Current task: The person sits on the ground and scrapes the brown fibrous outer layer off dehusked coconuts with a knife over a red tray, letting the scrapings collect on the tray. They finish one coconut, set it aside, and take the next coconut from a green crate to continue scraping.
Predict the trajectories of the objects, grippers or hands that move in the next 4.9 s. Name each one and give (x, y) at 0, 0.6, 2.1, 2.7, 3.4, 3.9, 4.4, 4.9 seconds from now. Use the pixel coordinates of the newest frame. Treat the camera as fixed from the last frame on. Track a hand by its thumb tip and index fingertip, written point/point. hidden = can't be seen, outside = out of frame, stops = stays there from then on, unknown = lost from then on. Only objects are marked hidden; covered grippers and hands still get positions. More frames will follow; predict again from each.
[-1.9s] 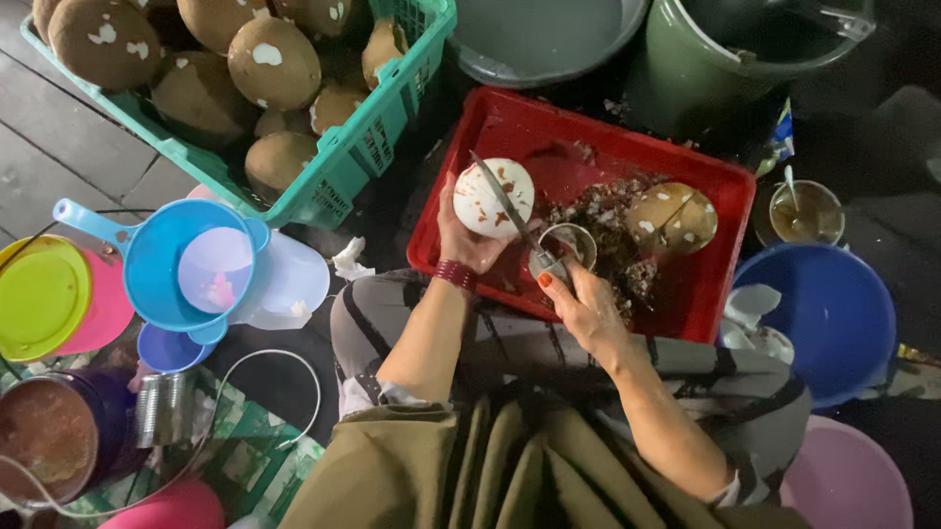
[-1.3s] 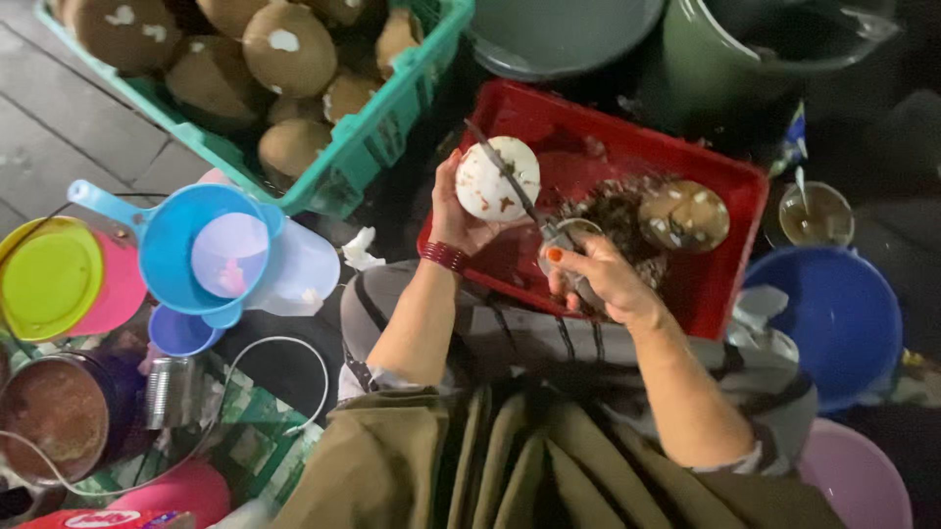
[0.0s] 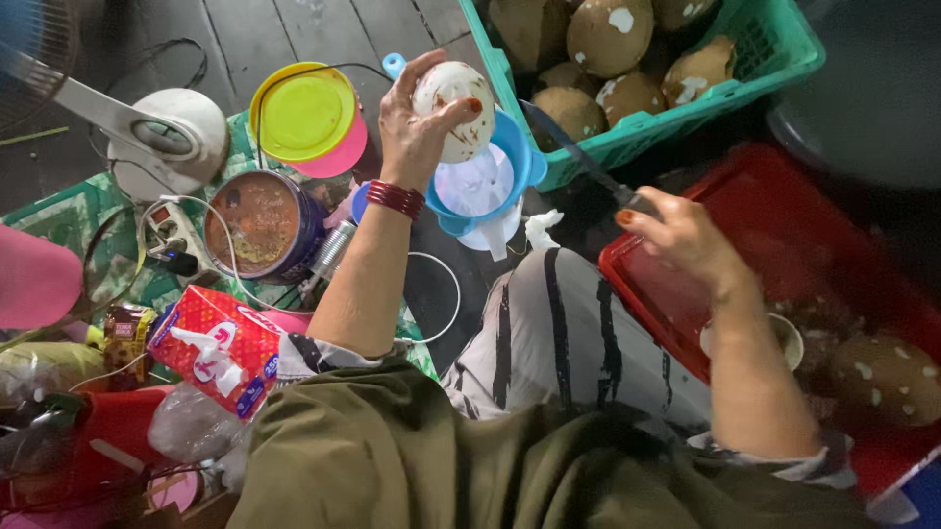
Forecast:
white peeled coconut: (453, 110) (475, 114) (480, 137) (477, 127) (451, 137) (462, 129) (458, 123) (465, 137)
thin straight knife: (585, 162) (613, 210) (617, 234) (534, 206) (679, 254) (679, 254) hidden hidden
dark curved machete: hidden hidden hidden hidden hidden hidden (748, 200) (524, 150)
translucent plastic pitcher: (490, 228) (490, 228) (490, 228) (490, 228) (475, 241) (486, 231) stops
left hand: (471, 106)/(445, 60) (499, 133)/(474, 64) (501, 154)/(473, 93) (501, 125)/(470, 76) (461, 128)/(435, 84) (404, 104)/(441, 92) (400, 136)/(449, 96) (420, 124)/(447, 98)
right hand: (630, 217)/(631, 225) (638, 234)/(655, 222) (644, 271)/(656, 250) (496, 238)/(528, 205) (537, 209)/(537, 171) (721, 257)/(753, 234) (757, 250)/(751, 237) (555, 202)/(543, 226)

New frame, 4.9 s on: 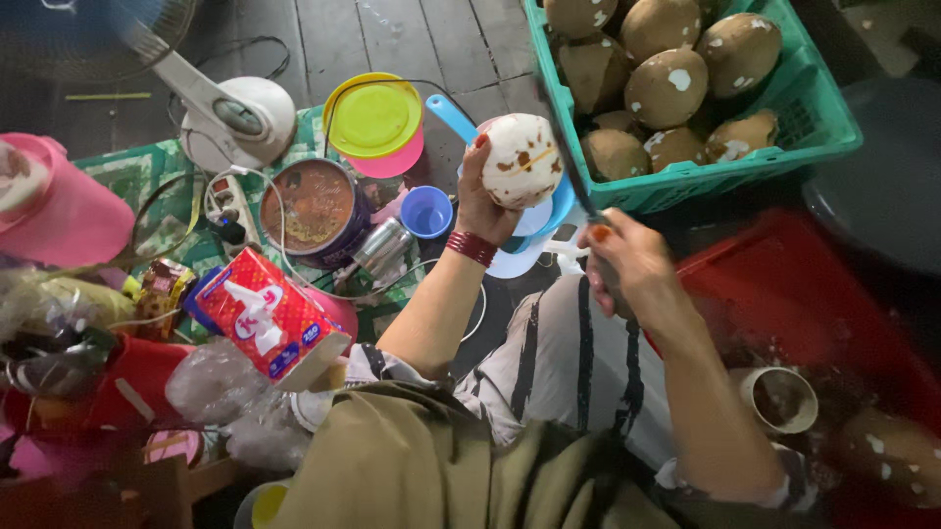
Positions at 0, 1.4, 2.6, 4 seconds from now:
white peeled coconut: (519, 159) (798, 320) (804, 364) outside
dark curved machete: (576, 176) hidden hidden (806, 353)
left hand: (482, 141)/(509, 123) (800, 291)/(822, 300) (801, 318)/(819, 315) outside
right hand: (597, 226)/(582, 247) (833, 417)/(907, 368) (888, 422)/(896, 406) outside

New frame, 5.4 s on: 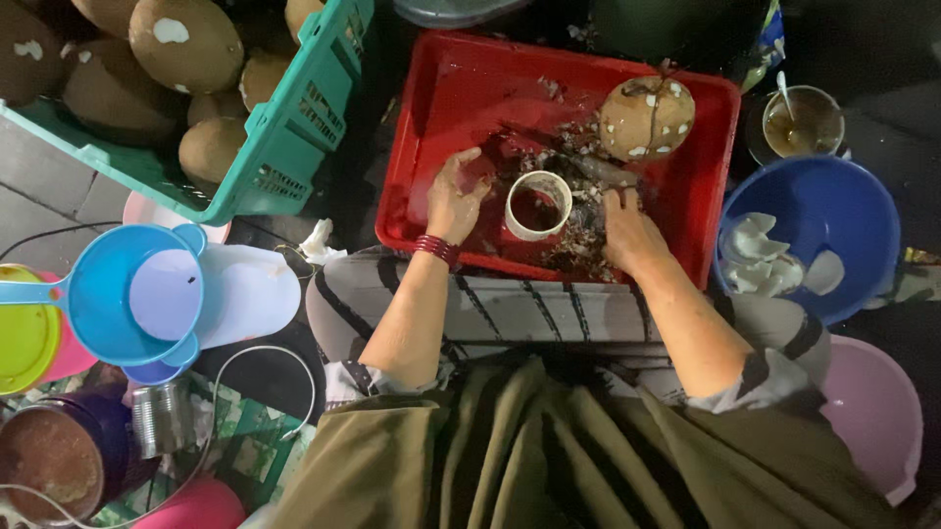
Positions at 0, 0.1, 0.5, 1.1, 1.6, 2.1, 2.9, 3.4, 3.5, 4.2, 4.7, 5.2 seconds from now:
thin straight knife: (570, 159) (563, 150) hidden hidden hidden hidden hidden hidden (409, 108) stops
black-handled metal peeler: hidden (588, 184) (588, 184) (575, 158) (559, 128) (555, 83) (455, 1) hidden hidden hidden hidden hidden
brown dehusked coconut: (185, 43) (185, 43) (185, 43) (185, 43) outside outside outside stops
broken coconut piece: (304, 15) (304, 15) (304, 15) (304, 15) (304, 15) (304, 15) (304, 15) (304, 15) (305, 14) (309, 6) (312, 2) outside
left hand: (485, 181)/(474, 152) (485, 184)/(474, 156) (485, 186)/(477, 158) (319, 22)/outside outside (501, 2)/outside outside outside outside outside outside outside
right hand: (614, 234)/(610, 202) (615, 222)/(611, 191) (593, 193)/(608, 153) (610, 195)/(614, 189) (592, 199)/(596, 184) (601, 188)/(609, 167) (571, 165)/(568, 150) (471, 99)/(466, 37) (453, 56)/outside outside outside outside

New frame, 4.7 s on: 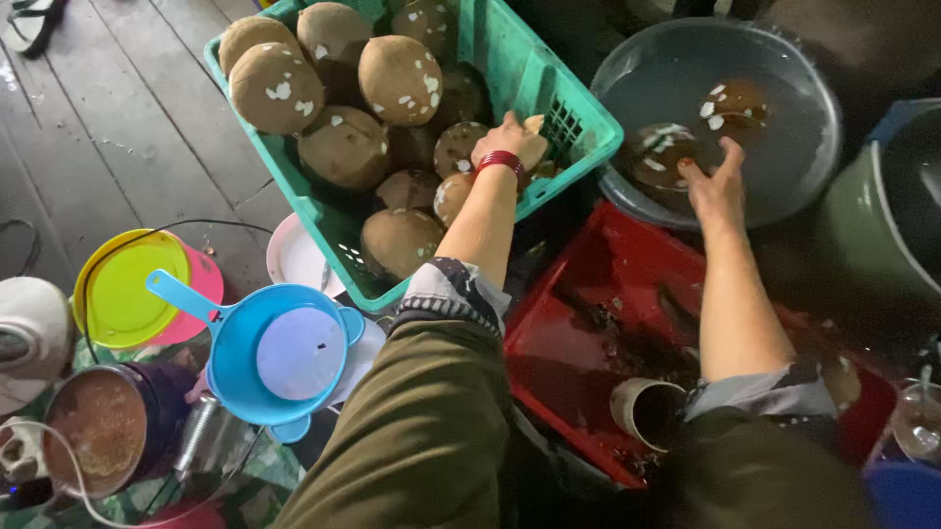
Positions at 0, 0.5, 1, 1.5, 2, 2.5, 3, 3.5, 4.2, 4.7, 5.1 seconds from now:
broken coconut piece: (529, 144) (520, 128) (728, 151) (690, 179) stops
brown dehusked coconut: (456, 197) (456, 197) (456, 197) (456, 197) (461, 185) (744, 141) (720, 180) (705, 159) (698, 164) (753, 200) (693, 348)
brown dehusked coconut: (401, 241) (401, 241) (401, 241) (412, 235) (399, 225) (580, 150) (654, 133) (646, 141) (634, 129) stops
left hand: (537, 134)/(517, 119) (496, 115)/(495, 82) (655, 185)/(615, 82) (424, 228)/(418, 210) (416, 209)/(402, 195) (598, 183)/(570, 98) (676, 146)/(669, 102) (660, 121)/(645, 87) (666, 175)/(659, 115) (664, 173)/(641, 144) (688, 395)/(694, 296)
right hand: (682, 160)/(725, 134) (666, 179)/(660, 165) (743, 181)/(753, 163) (494, 182)/(487, 156) (450, 207)/(443, 146) (712, 151)/(808, 117) (732, 187)/(749, 160) (688, 205)/(761, 135) (674, 185)/(746, 122) (832, 172)/(757, 161) (766, 339)/(719, 324)

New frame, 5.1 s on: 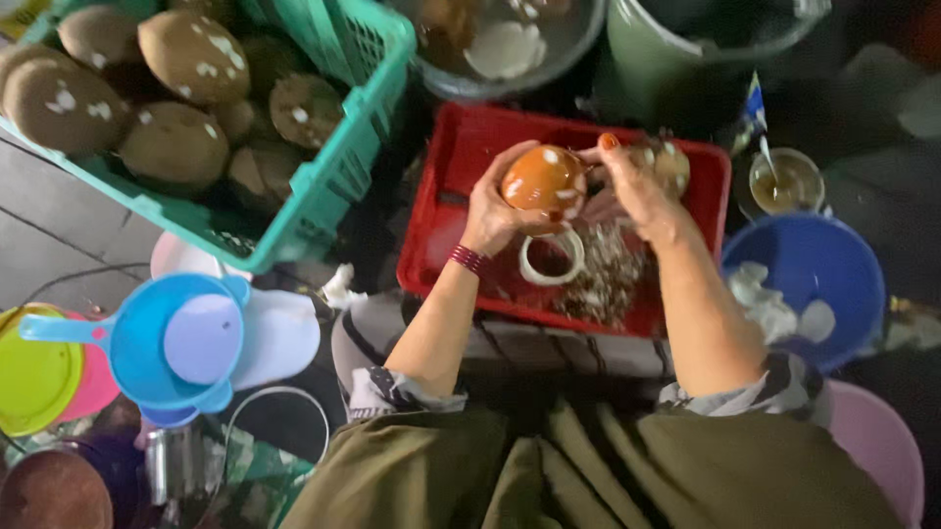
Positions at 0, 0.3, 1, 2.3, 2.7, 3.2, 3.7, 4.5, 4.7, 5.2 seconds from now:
black-handled metal peeler: hidden hidden hidden (577, 166) (616, 176) (651, 196) (556, 211) (558, 232) (569, 207) (518, 240)
brown dehusked coconut: (543, 182) (536, 214) (531, 219) (528, 247) (516, 242) (532, 236) (529, 236) (531, 240) (537, 247) (544, 239)
left hand: (555, 222)/(533, 143) (558, 245)/(511, 189) (546, 261)/(521, 182) (533, 228)/(509, 188) (591, 205)/(589, 187) (551, 271)/(534, 195) (543, 276)/(511, 199) (549, 270)/(524, 214) (543, 273)/(518, 216) (557, 269)/(536, 208)
right hand: (609, 157)/(580, 168) (575, 250)/(566, 234) (607, 252)/(600, 236) (591, 192)/(586, 198) (609, 234)/(600, 220) (635, 220)/(627, 191) (570, 228)/(562, 216) (564, 233)/(561, 216) (562, 230)/(552, 216) (557, 249)/(554, 236)

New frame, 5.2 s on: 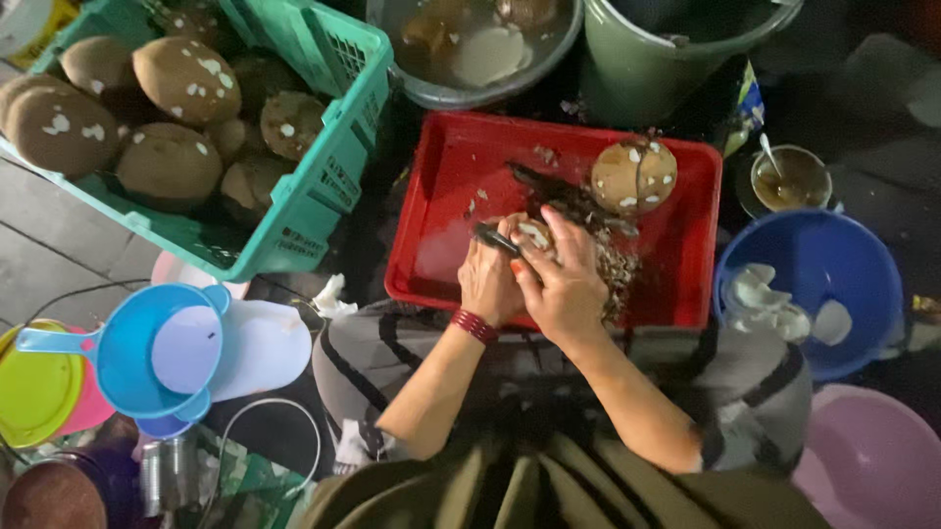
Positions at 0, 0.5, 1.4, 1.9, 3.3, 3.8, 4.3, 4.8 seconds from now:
black-handled metal peeler: (503, 244) (550, 204) (564, 216) (551, 215) (555, 209) (544, 210) (525, 237) (562, 204)
left hand: (544, 272)/(518, 211) (541, 282)/(520, 213) (549, 290)/(529, 219) (547, 293)/(531, 218) (552, 277)/(536, 211) (545, 275)/(525, 203) (551, 272)/(535, 209) (547, 288)/(533, 219)
right hand: (542, 252)/(540, 239) (559, 230)/(552, 222) (560, 231)/(554, 227) (568, 224)/(565, 226) (556, 219)/(554, 212) (566, 228)/(557, 224) (546, 240)/(546, 218) (562, 222)/(550, 218)

